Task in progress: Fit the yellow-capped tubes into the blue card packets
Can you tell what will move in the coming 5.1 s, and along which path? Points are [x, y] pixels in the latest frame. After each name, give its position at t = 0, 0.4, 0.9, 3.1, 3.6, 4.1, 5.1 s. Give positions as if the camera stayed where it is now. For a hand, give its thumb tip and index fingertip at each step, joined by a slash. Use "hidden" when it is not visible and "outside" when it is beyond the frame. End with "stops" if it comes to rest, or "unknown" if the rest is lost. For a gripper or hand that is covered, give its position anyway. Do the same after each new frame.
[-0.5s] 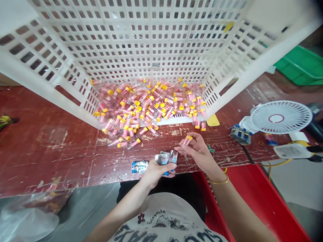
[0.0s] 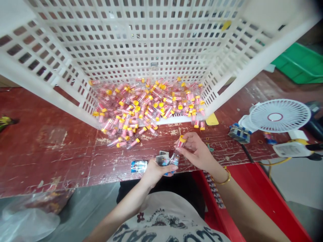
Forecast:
stack of blue card packets: [166, 163] [168, 163] [171, 162] hidden hidden [111, 188] [171, 161]
yellow-capped pink tube: [179, 145] [178, 154] [184, 159] hidden hidden hidden hidden
blue card packet: [174, 161] [175, 168] [183, 165] hidden hidden hidden hidden
left hand: [177, 167]/[174, 166] [180, 161]/[180, 159] [184, 163]/[181, 161] [67, 214]/[55, 197] [71, 208]/[57, 195] [123, 190]/[115, 161] [151, 156]/[151, 162]
right hand: [179, 150]/[183, 141] [177, 166]/[181, 151] [176, 172]/[183, 154] unknown

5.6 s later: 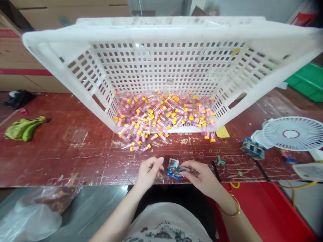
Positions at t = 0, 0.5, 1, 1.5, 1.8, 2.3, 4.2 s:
stack of blue card packets: [185, 171] [168, 169] [168, 167] [168, 165] [169, 165] [169, 161] [191, 214]
yellow-capped pink tube: hidden [165, 135] [178, 146] [184, 149] [180, 152] [182, 159] outside
left hand: [165, 161]/[165, 163] [168, 165]/[174, 166] [174, 164]/[176, 165] [179, 170]/[174, 166] [180, 171]/[176, 168] [182, 161]/[183, 159] [201, 223]/[205, 221]
right hand: [182, 172]/[180, 168] [163, 142]/[165, 140] [178, 147]/[178, 139] [184, 155]/[187, 147] [181, 157]/[182, 150] [185, 160]/[185, 157] [252, 231]/[249, 233]

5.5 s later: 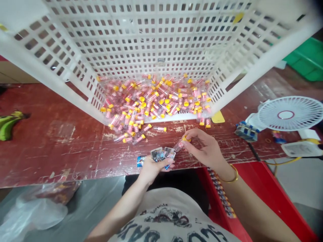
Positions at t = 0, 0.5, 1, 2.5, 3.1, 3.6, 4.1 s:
stack of blue card packets: [163, 156] [162, 156] [166, 155] [171, 159] [159, 157] [164, 159] [170, 155]
yellow-capped pink tube: [181, 143] [175, 150] [179, 154] hidden hidden hidden hidden
yellow-capped pink tube: [159, 128] [159, 128] [159, 128] [159, 128] [172, 127] [178, 145] [181, 152]
blue card packet: [171, 156] [171, 161] [178, 159] hidden hidden hidden hidden
left hand: [174, 159]/[171, 157] [174, 156]/[175, 154] [178, 156]/[178, 154] [180, 159]/[180, 158] [170, 159]/[168, 159] [177, 163]/[176, 163] [181, 153]/[182, 153]
right hand: [185, 144]/[188, 142] [177, 143]/[178, 144] [172, 165]/[179, 147] [239, 179]/[240, 177] [170, 129]/[167, 126] [178, 145]/[181, 141] [173, 168]/[180, 147]

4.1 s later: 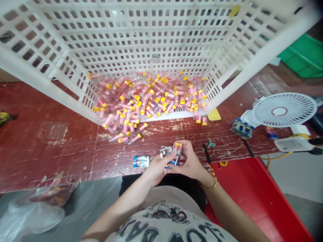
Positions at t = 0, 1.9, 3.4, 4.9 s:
stack of blue card packets: [166, 155] [174, 165] [157, 159] [161, 159]
yellow-capped pink tube: hidden hidden [168, 148] [186, 144]
left hand: [177, 153]/[179, 153] [183, 165]/[184, 162] [170, 162]/[167, 162] [172, 164]/[170, 159]

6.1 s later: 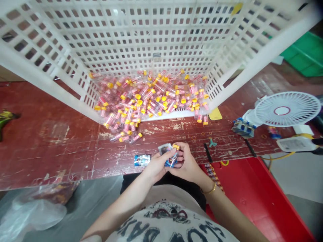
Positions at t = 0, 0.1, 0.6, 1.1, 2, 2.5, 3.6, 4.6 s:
stack of blue card packets: [165, 151] [166, 151] [165, 152] [172, 155] [179, 162] [165, 158] [164, 158] [168, 156]
yellow-capped pink tube: [174, 153] [176, 153] [179, 152] [186, 154] hidden hidden hidden hidden
yellow-capped pink tube: [205, 120] [205, 120] [205, 120] [205, 120] [205, 120] hidden [180, 148] [185, 155]
blue card packet: [172, 160] [174, 159] [177, 158] [183, 161] hidden hidden hidden hidden
left hand: [176, 149]/[179, 152] [176, 150]/[178, 152] [178, 154]/[178, 152] [183, 157]/[183, 154] [189, 164]/[186, 159] [174, 158]/[172, 158] [176, 160]/[174, 158] [183, 158]/[181, 154]
right hand: [167, 171]/[174, 147] [169, 168]/[176, 146] [172, 165]/[178, 146] [191, 157]/[192, 153] unknown

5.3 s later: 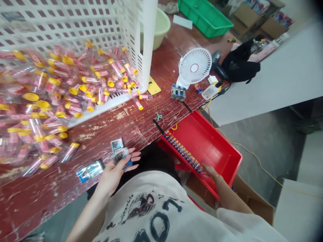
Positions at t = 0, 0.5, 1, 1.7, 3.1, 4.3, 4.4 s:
stack of blue card packets: [122, 158] [121, 157] [114, 155] [113, 155] [114, 155] [116, 158] [116, 159]
yellow-capped pink tube: [138, 104] [138, 104] [133, 117] [113, 132] [117, 138] [124, 139] [127, 140]
left hand: [130, 154]/[133, 148] [129, 154]/[131, 152] [121, 152]/[125, 149] [123, 151]/[124, 150] [125, 153]/[127, 150] [128, 161]/[127, 157] [128, 161]/[127, 156]
right hand: [204, 154]/[203, 156] [168, 121]/[170, 118] [133, 114]/[133, 108] [111, 135]/[111, 131] [114, 142]/[113, 142] [117, 129]/[124, 128] [119, 125]/[127, 125]

